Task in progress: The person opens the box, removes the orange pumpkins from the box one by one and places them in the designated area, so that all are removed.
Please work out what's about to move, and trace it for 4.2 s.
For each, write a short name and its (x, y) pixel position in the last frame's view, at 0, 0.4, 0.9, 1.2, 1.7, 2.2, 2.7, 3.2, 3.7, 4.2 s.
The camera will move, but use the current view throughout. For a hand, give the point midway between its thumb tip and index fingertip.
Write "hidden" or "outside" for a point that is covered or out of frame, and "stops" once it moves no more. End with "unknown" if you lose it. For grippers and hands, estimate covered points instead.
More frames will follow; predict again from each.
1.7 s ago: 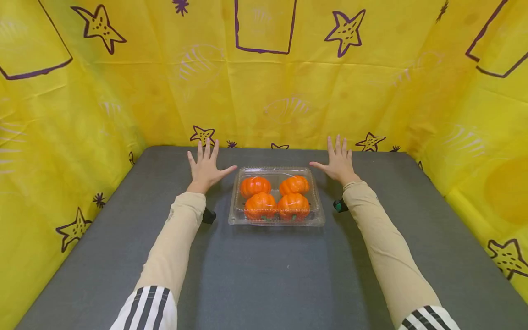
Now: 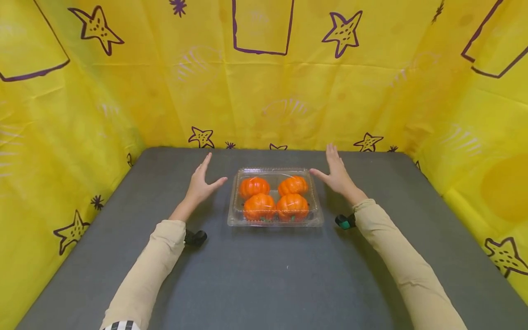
left hand: (215, 166) (216, 183) (225, 200) (231, 205) (235, 210) (233, 212) (232, 210) (232, 210) (230, 209) (234, 212)
right hand: (317, 158) (313, 176) (315, 192) (312, 200) (310, 208) (310, 209) (310, 209) (311, 208) (311, 206) (313, 197)

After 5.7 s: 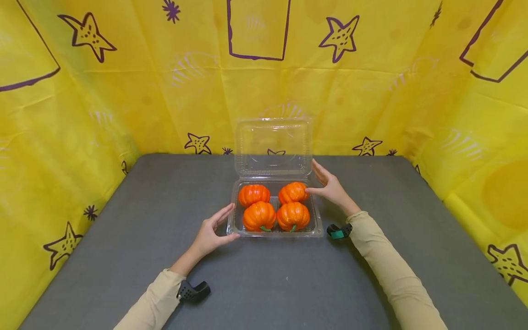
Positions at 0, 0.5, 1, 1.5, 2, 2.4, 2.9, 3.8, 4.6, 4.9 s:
right hand: (307, 176) (308, 174) (309, 177) (308, 178) (308, 180) (310, 176) (307, 180) (296, 220) stops

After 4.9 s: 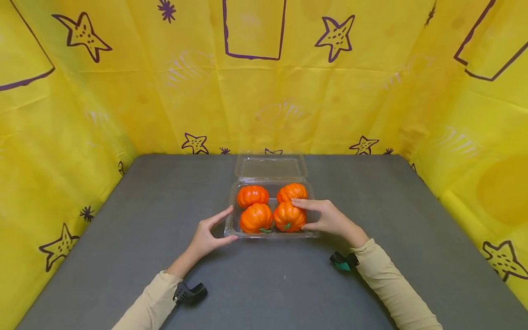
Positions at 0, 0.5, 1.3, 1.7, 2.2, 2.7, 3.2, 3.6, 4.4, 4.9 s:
small orange pumpkin: (290, 216) (293, 215) (295, 213) (298, 212) (306, 207) (320, 191) (327, 183) (331, 185) (332, 192) (332, 194)
right hand: (294, 219) (298, 219) (302, 213) (305, 211) (312, 203) (327, 189) (337, 182) (340, 185) (338, 190) (339, 191)

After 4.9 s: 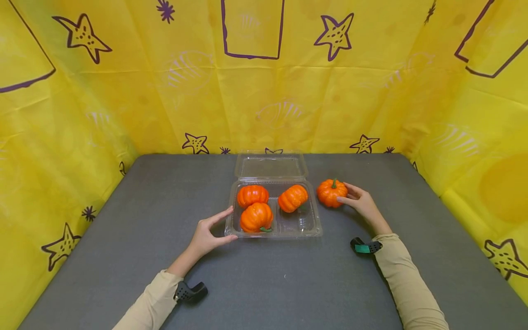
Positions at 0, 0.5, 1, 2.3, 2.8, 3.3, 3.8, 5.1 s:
right hand: (340, 190) (343, 188) (347, 177) (297, 198) (294, 198) (293, 198) (293, 198) (300, 200)

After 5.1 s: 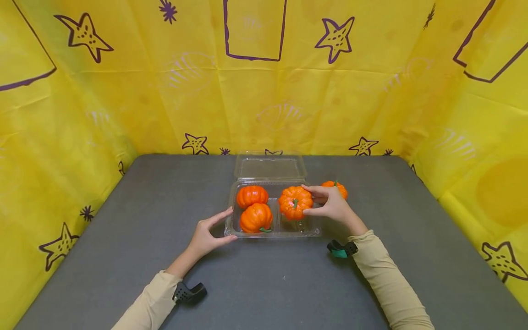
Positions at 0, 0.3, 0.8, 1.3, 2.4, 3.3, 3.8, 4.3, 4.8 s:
small orange pumpkin: (295, 203) (299, 199) (311, 195) (326, 188) (358, 184) (364, 192) (364, 195) stops
right hand: (300, 201) (306, 197) (322, 190) (337, 185) (369, 183) (374, 192) (371, 194) (373, 194) (380, 190)

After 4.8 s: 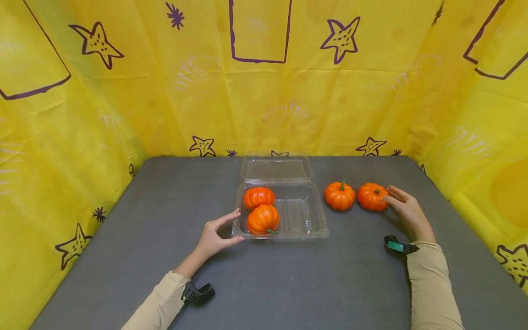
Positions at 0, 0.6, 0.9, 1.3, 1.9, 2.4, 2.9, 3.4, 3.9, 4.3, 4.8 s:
right hand: (388, 191) (394, 171) (387, 166) (370, 170) (339, 176) (309, 179) (282, 200) (270, 220) stops

